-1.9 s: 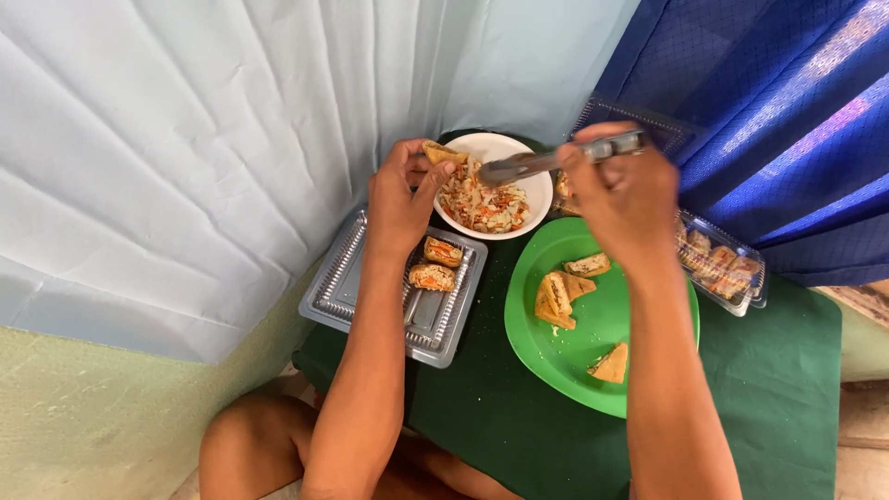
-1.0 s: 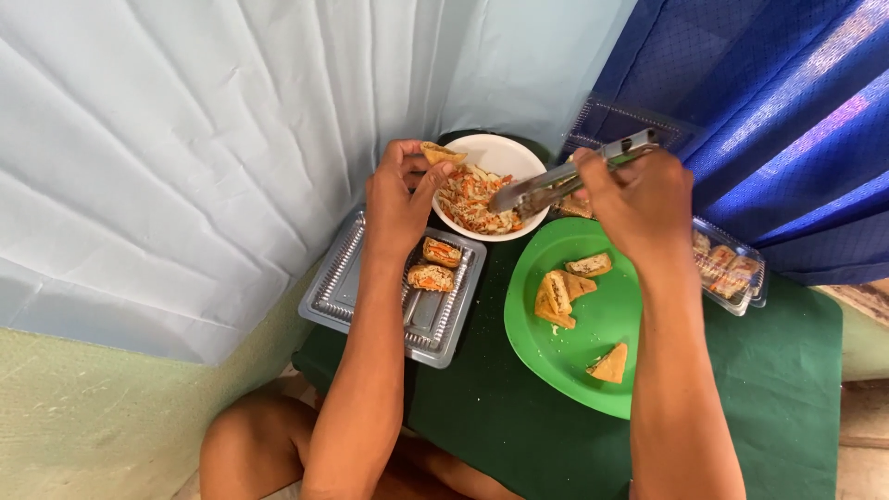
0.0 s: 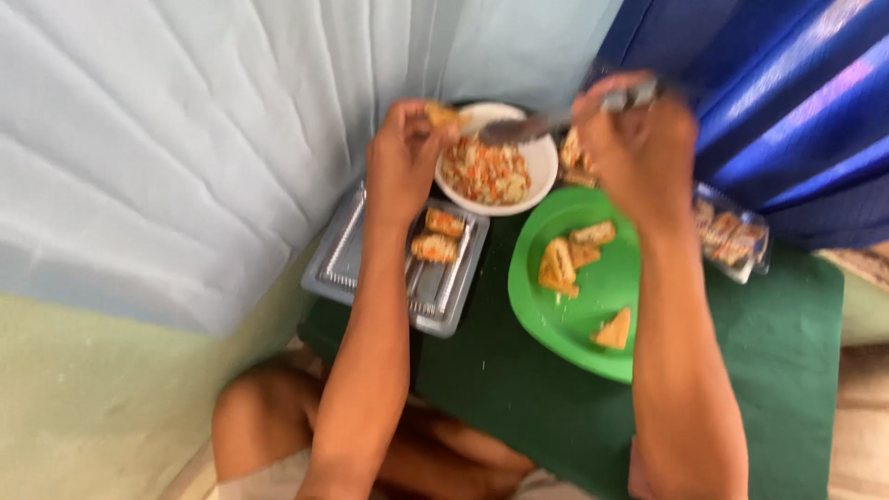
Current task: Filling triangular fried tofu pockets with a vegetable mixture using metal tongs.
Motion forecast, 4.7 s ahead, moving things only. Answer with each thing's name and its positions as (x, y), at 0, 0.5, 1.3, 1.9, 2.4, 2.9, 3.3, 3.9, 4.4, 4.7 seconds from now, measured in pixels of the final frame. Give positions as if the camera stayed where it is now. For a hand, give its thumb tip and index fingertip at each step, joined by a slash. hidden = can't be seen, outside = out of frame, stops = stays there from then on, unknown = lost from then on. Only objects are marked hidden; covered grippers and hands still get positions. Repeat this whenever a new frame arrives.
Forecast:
metal tongs: (567, 117) hidden hidden hidden (623, 31) (614, 51) (618, 60) (599, 46) (625, 45) (629, 54)
triangular fried tofu pocket: (442, 117) (468, 205) (519, 273) (496, 151) (474, 31) (486, 33) (476, 43) (474, 49) stops
left hand: (450, 133)/(435, 112) (481, 221)/(455, 189) (524, 296)/(500, 258) (500, 178)/(463, 137) (483, 45)/(454, 20) (494, 48)/(472, 28) (484, 51)/(464, 40) (480, 54)/(460, 48) (477, 61)/(450, 53) (478, 55)/(454, 53)
right hand: (589, 109)/(588, 102) (593, 191)/(591, 202) (688, 324)/(684, 316) (661, 130)/(660, 114) outside/(669, 2) (631, 38)/(638, 26) (629, 46)/(629, 44) (612, 42)/(619, 35) (647, 37)/(651, 26) (656, 33)/(655, 33)

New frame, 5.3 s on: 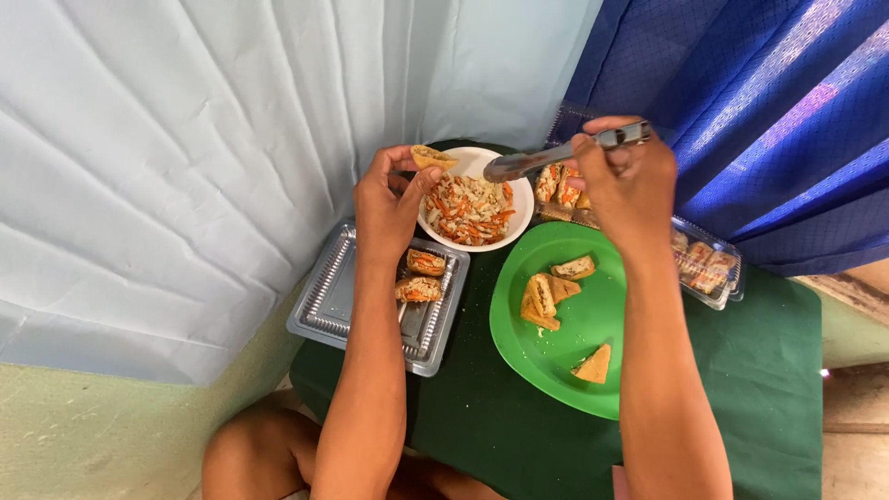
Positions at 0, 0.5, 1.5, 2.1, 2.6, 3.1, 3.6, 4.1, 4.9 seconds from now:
metal tongs: (567, 151) (540, 161) (589, 139) (546, 167) (517, 187) (519, 167) (560, 162) (558, 159) (520, 176)
right hand: (583, 144)/(586, 131) (548, 154)/(552, 139) (620, 124)/(626, 114) (559, 156)/(569, 149) (530, 171)/(534, 176) (521, 169)/(527, 156) (571, 156)/(577, 139) (573, 153)/(581, 136) (532, 172)/(537, 157)

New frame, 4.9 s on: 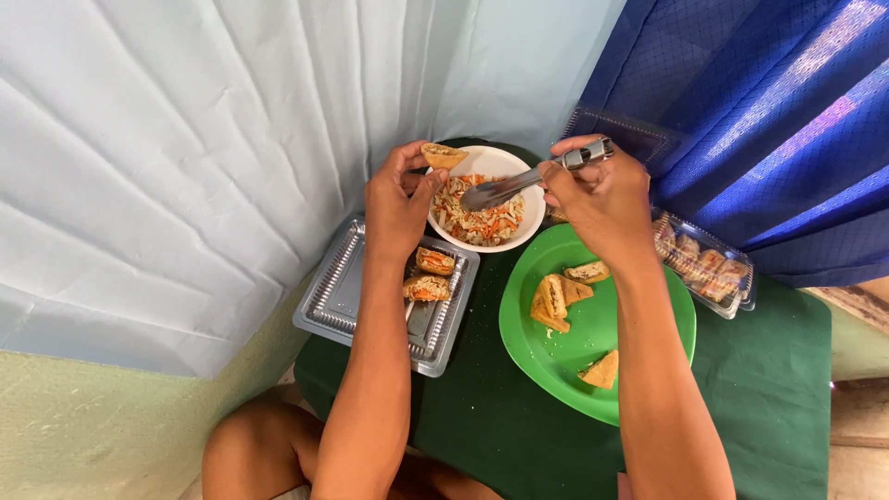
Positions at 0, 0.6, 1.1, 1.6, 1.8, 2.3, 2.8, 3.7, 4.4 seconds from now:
metal tongs: (535, 175) (598, 156) (614, 143) (607, 144) (611, 147) (581, 165) (590, 168) (544, 166) (596, 148)
triangular fried tofu pocket: (443, 156) (447, 160) (476, 173) (475, 172) (474, 172) (477, 181) (485, 187) (448, 155) (470, 174)
left hand: (446, 172)/(429, 146) (446, 174)/(434, 144) (467, 193)/(463, 156) (467, 193)/(461, 155) (468, 192)/(462, 154) (472, 201)/(470, 166) (471, 203)/(479, 162) (447, 168)/(430, 147) (460, 193)/(455, 160)
right hand: (548, 171)/(553, 157) (630, 146)/(630, 132) (661, 130)/(664, 113) (651, 134)/(655, 114) (648, 141)/(657, 117) (596, 178)/(611, 140) (603, 185)/(618, 143) (547, 169)/(559, 144) (616, 153)/(637, 114)

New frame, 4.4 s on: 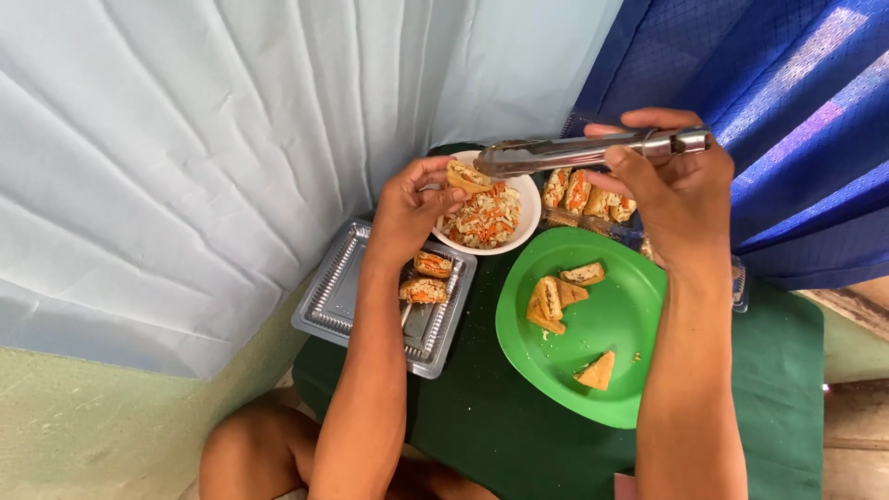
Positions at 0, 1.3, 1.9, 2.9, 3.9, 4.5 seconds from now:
metal tongs: (590, 151) (601, 144) (602, 144) (536, 177) (620, 150) (605, 144)
triangular fried tofu pocket: (468, 176) (453, 166) (444, 158) (443, 159) (452, 163) (471, 178)
left hand: (458, 195)/(453, 163) (453, 179)/(436, 152) (444, 172)/(428, 148) (442, 172)/(426, 149) (451, 184)/(438, 152) (459, 195)/(454, 167)
right hand: (610, 157)/(630, 119) (618, 138)/(632, 123) (617, 138)/(632, 121) (544, 176)/(553, 157) (650, 143)/(661, 117) (643, 136)/(654, 110)

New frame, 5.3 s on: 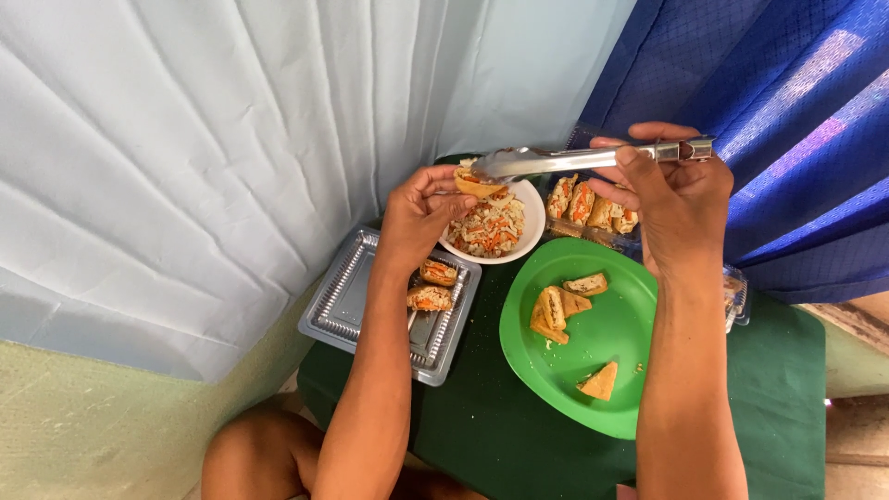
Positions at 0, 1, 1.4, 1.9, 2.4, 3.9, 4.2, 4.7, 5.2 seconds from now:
metal tongs: (590, 158) (611, 161) (550, 189) (557, 187) (619, 160) (594, 160) (601, 161) (591, 172) (608, 164)
triangular fried tofu pocket: (476, 182) (466, 178) (455, 169) (456, 170) (484, 191) (469, 182) (472, 185) (477, 193) (450, 173)
left hand: (469, 203)/(461, 171) (460, 196)/(451, 167) (452, 184)/(437, 160) (456, 185)/(440, 161) (473, 208)/(468, 179) (464, 203)/(453, 175) (463, 203)/(455, 173) (468, 209)/(466, 179) (447, 192)/(435, 162)
right hand: (626, 152)/(639, 128) (647, 154)/(660, 130) (559, 187)/(569, 169) (565, 183)/(575, 166) (657, 152)/(671, 129) (625, 154)/(640, 129) (630, 156)/(645, 132) (605, 175)/(623, 140) (621, 162)/(639, 136)

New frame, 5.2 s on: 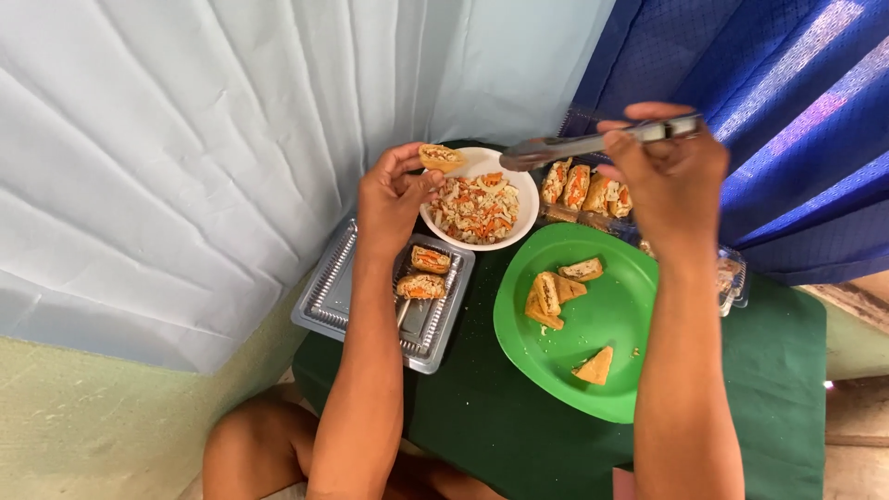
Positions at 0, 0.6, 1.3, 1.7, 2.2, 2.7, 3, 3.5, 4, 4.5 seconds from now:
metal tongs: (599, 142) (566, 153) (586, 136) (565, 147) (608, 142) (525, 167) (511, 178) (536, 176) (561, 160) (523, 169)
triangular fried tofu pocket: (440, 158) (448, 161) (460, 168) (457, 175) (447, 162) (449, 160) (455, 152) (469, 144) (456, 154) (448, 148)
left hand: (438, 177)/(425, 148) (445, 175)/(431, 148) (450, 186)/(442, 155) (450, 190)/(445, 164) (445, 182)/(430, 155) (447, 176)/(428, 155) (450, 166)/(436, 146) (466, 161)/(462, 131) (449, 168)/(443, 141) (439, 162)/(435, 137)
right hand: (612, 139)/(630, 112) (575, 153)/(589, 130) (620, 127)/(635, 100) (586, 140)/(600, 118) (635, 134)/(650, 108) (523, 164)/(529, 147) (512, 175)/(523, 162) (547, 169)/(553, 152) (561, 157)/(581, 138) (531, 160)/(541, 155)

